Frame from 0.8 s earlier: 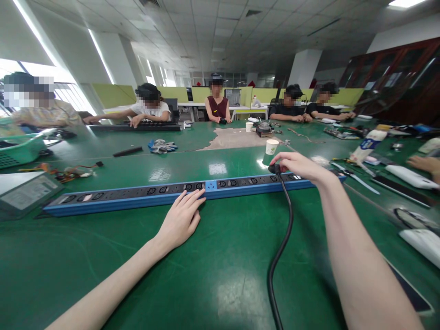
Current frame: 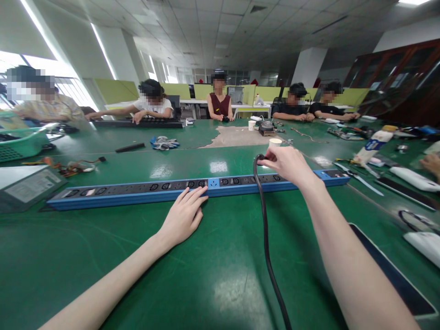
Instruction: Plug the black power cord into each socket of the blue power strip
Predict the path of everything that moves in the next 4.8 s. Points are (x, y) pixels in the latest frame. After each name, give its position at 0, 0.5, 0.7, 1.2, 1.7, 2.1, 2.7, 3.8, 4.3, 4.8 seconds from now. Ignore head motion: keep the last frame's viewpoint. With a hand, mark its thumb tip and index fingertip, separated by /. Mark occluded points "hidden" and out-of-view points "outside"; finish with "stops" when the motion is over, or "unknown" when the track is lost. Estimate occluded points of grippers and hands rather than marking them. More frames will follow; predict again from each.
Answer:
black power cord: (266, 237) (273, 239) (279, 238) (279, 231) (269, 230) (265, 230) (264, 234) (264, 232) (266, 232) (238, 234)
left hand: (200, 209)/(211, 199) (199, 209)/(210, 200) (199, 210)/(209, 201) (196, 210)/(207, 202) (196, 210)/(205, 203) (196, 210)/(205, 205) (198, 210)/(207, 206) (241, 194)/(247, 181) (241, 194)/(246, 180) (242, 175)/(250, 181)
right hand: (259, 162)/(268, 160) (263, 166)/(271, 168) (267, 169)/(274, 172) (262, 169)/(273, 172) (258, 174)/(268, 172) (251, 164)/(263, 170) (258, 157)/(260, 171) (258, 159)/(259, 167) (259, 158)/(263, 162) (260, 161)/(269, 178)

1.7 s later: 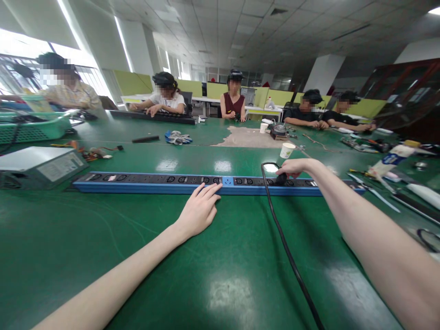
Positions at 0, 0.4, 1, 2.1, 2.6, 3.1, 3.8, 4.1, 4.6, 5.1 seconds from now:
black power cord: (281, 234) (277, 233) (276, 237) (275, 235) (277, 235) (255, 233) (268, 251) (268, 253) (304, 248) (304, 253)
left hand: (215, 205)/(223, 200) (214, 206)/(223, 201) (216, 206)/(224, 202) (258, 195)/(265, 183) (258, 195)/(265, 182) (265, 176)/(271, 183) (313, 202)/(315, 189) (313, 216)/(314, 194) (283, 210)/(287, 200) (283, 209)/(286, 202)
right hand: (274, 177)/(284, 176) (268, 167)/(279, 173) (275, 160)/(275, 174) (275, 162)/(275, 170) (276, 161)/(280, 166) (283, 164)/(289, 182) (293, 167)/(290, 170) (302, 164)/(298, 164) (312, 179)/(311, 178) (308, 180)/(307, 178)

